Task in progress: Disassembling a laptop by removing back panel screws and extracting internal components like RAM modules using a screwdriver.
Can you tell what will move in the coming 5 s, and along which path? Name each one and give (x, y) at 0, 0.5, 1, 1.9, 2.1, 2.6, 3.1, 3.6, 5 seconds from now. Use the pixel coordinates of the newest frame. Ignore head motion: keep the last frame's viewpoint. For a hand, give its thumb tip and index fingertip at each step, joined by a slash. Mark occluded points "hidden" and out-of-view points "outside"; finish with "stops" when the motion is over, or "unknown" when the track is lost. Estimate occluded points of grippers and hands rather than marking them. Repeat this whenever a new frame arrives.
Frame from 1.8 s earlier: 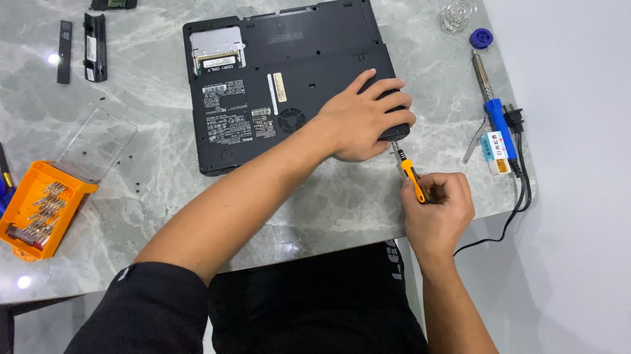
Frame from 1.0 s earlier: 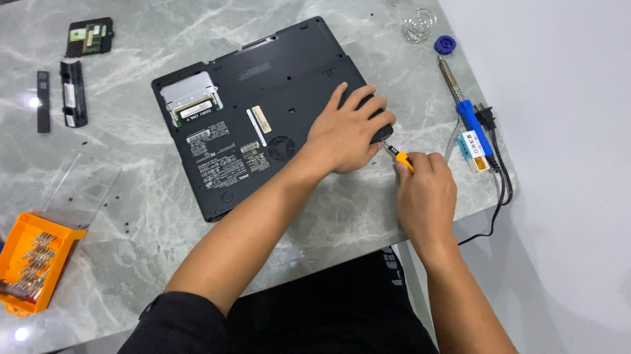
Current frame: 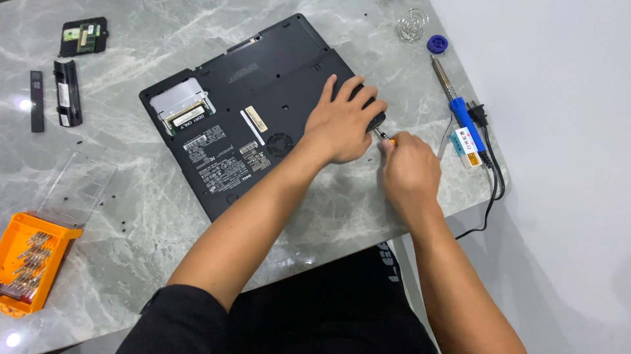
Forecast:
right hand: (385, 143)/(392, 150) (385, 137)/(390, 149) (384, 136)/(383, 154) (386, 130)/(379, 149) (381, 143)/(394, 141) (382, 143)/(395, 141) (382, 141)/(390, 142) stops

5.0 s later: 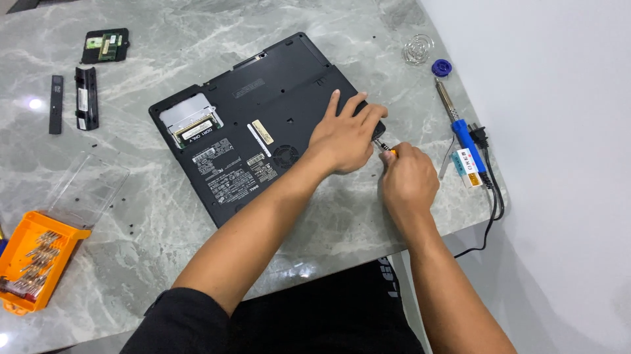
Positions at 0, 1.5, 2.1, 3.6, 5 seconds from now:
orange and black screwdriver: (393, 154) (390, 164) (292, 249) (290, 253) (288, 254)
left hand: (368, 143)/(382, 116) (365, 147)/(380, 119) (205, 232)/(212, 210) (271, 245)/(264, 225) (256, 243)/(250, 232)
right hand: (385, 154)/(393, 161) (386, 146)/(380, 157) (284, 258)/(288, 240) (279, 254)/(286, 253) (278, 259)/(275, 248)

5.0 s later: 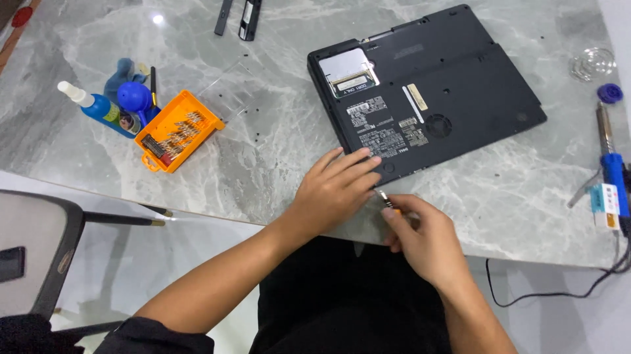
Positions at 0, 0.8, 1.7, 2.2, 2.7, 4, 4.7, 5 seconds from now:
orange and black screwdriver: (397, 211) (318, 61) (179, 51) (271, 92) (265, 98) (455, 137) (463, 139) (455, 140)
tiny black screw: (257, 133) (257, 133) (257, 133) (257, 133) (259, 130) (399, 154) stops
left hand: (378, 188)/(378, 176) (348, 154)/(353, 154) (351, 161)/(355, 134) (348, 146)/(352, 144) (350, 162)/(349, 145) (389, 138)/(383, 130) (411, 142)/(405, 130) (401, 143)/(399, 135)
right hand: (389, 212)/(384, 202) (316, 72)/(315, 54) (186, 62)/(171, 39) (275, 96)/(269, 86) (270, 103)/(263, 94) (468, 144)/(483, 126) (473, 142)/(493, 129) (461, 142)/(479, 130)

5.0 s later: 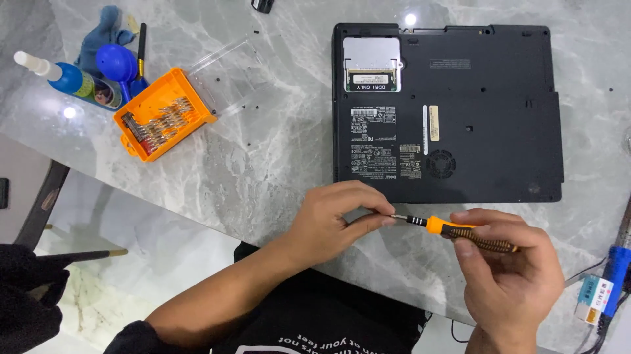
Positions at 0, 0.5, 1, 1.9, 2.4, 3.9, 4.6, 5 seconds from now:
orange and black screwdriver: (454, 230) (433, 223) (440, 146) (374, 82) (359, 69) (353, 71) (348, 65) (346, 70)
tiny black screw: (392, 215) (375, 209) (379, 136) (338, 84) hidden hidden hidden hidden
left hand: (393, 221)/(393, 214) (376, 223)/(371, 204) (346, 173)/(343, 129) (341, 158)/(339, 124) (342, 159)/(339, 123) (354, 91)/(356, 70) (349, 90)/(353, 67) (350, 94)/(348, 68)
right hand: (460, 236)/(483, 231) (440, 231)/(460, 227) (449, 149)/(470, 145) (376, 91)/(374, 67) (370, 72)/(349, 48) (344, 93)/(361, 53) (356, 72)/(366, 54) (356, 77)/(365, 61)

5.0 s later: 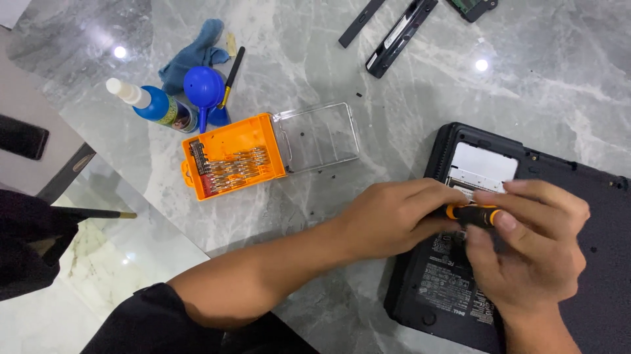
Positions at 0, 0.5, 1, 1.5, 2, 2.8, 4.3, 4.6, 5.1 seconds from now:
orange and black screwdriver: (470, 213) (469, 213) (467, 213) (505, 223) (321, 161) (320, 163) outside outside outside
left hand: (456, 226)/(465, 197) (451, 222)/(458, 197) (449, 221)/(459, 196) (293, 253)/(293, 235) (280, 232)/(279, 225) (277, 233)/(277, 226) outside outside outside
right hand: (478, 224)/(504, 223) (463, 227)/(508, 221) (470, 218)/(501, 218) (498, 230)/(513, 210) (332, 178)/(347, 150) (326, 178)/(344, 165) outside outside outside

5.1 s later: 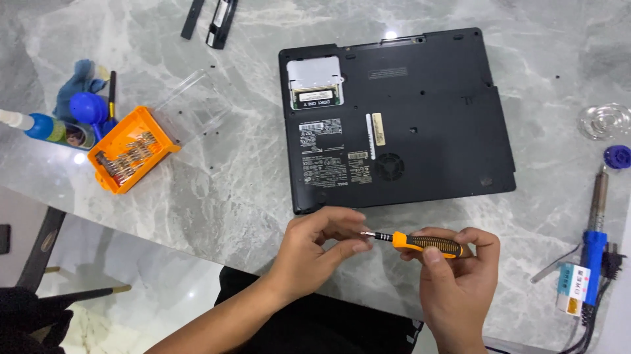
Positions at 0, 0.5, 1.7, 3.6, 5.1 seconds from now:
black Dell laptop: (394, 121) (399, 126) (414, 153) (411, 169) (421, 184)
orange and black screwdriver: (417, 243) (497, 206) (486, 175) hidden (466, 205)
left hand: (368, 248)/(364, 219) (314, 56)/(314, 49) (316, 248)/(307, 222) (285, 208)/(277, 182) (368, 147)/(373, 132)
right hand: (429, 248)/(456, 242) (520, 219)/(540, 217) (502, 180)/(496, 165) unknown

